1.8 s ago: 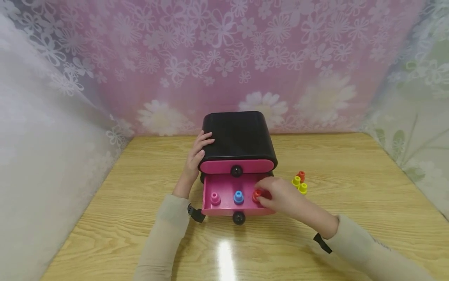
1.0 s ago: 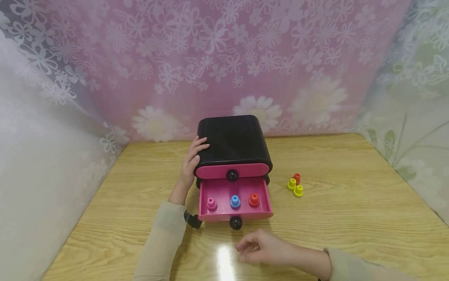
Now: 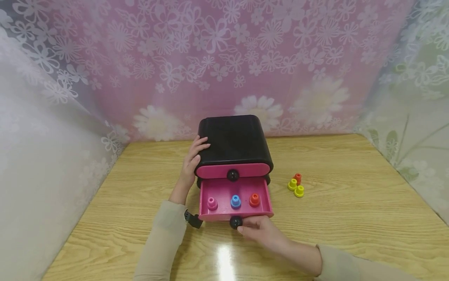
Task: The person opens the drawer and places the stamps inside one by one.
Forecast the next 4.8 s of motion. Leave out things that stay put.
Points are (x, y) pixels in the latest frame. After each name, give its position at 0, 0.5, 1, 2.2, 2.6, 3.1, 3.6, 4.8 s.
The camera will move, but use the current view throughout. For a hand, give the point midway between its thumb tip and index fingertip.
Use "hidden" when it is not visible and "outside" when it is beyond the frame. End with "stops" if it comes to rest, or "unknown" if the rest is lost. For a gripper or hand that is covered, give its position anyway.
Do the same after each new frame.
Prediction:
pink drawer with black knob: (236, 209) (235, 208) (234, 201) (233, 184) stops
pink drawer with black knob: hidden hidden hidden (232, 197) (232, 197) (232, 197) (233, 197) (233, 213)
right hand: (242, 226) (240, 223) (240, 213) (238, 192) (242, 192) (243, 204) (238, 200) (239, 229)

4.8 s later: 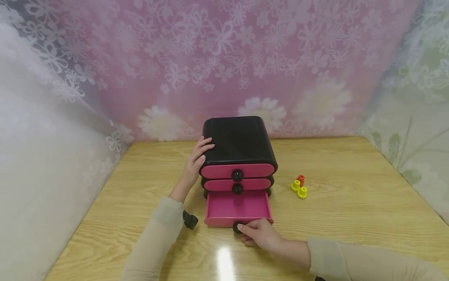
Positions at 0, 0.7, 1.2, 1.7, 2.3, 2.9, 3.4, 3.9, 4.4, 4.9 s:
red stamp: (301, 180) (301, 180) (301, 180) (301, 180) (301, 180) (301, 179) (301, 179) (301, 179) (303, 171) (282, 181)
right hand: (243, 229) (249, 242) (276, 199) (302, 170) (306, 174) (304, 176) (305, 179) (305, 178) (308, 169) (287, 179)

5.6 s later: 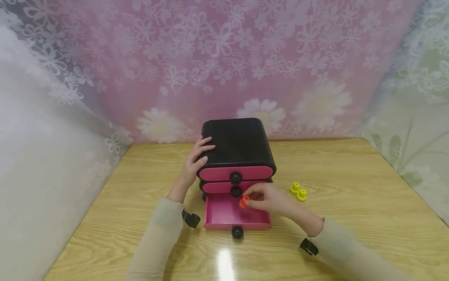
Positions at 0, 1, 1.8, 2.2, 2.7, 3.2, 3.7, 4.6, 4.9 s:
red stamp: (244, 202) (219, 217) stops
right hand: (249, 201) (223, 217) (225, 216) (234, 213) (268, 199) (290, 188) (303, 183) (305, 189) (306, 191)

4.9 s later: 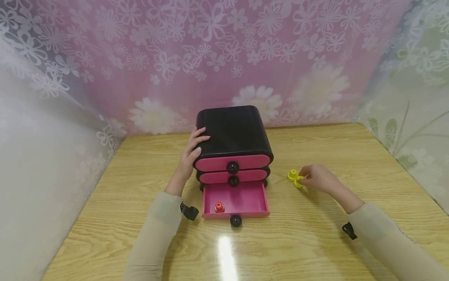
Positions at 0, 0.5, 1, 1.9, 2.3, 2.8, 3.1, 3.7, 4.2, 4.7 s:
yellow stamp: (299, 181) (297, 178) (289, 180) (270, 186) (258, 191) (246, 194) (242, 196) (238, 196) (235, 201) (235, 205)
right hand: (303, 179) (301, 175) (295, 178) (276, 184) (264, 188) (251, 192) (247, 194) (242, 194) (239, 199) (238, 205)

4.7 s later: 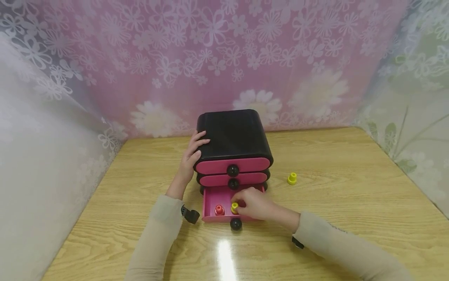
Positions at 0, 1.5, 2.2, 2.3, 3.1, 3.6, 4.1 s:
right hand: (238, 207) (252, 198) (283, 179) (288, 174) (291, 175) (295, 178) (295, 177)

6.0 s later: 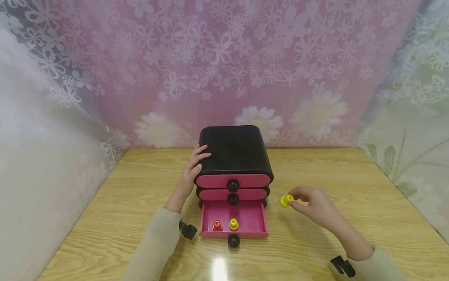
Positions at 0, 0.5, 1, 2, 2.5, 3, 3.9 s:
yellow stamp: (286, 201) (275, 211) (264, 218) (257, 218) (253, 220) stops
right hand: (292, 200) (280, 211) (270, 216) (262, 217) (259, 219) stops

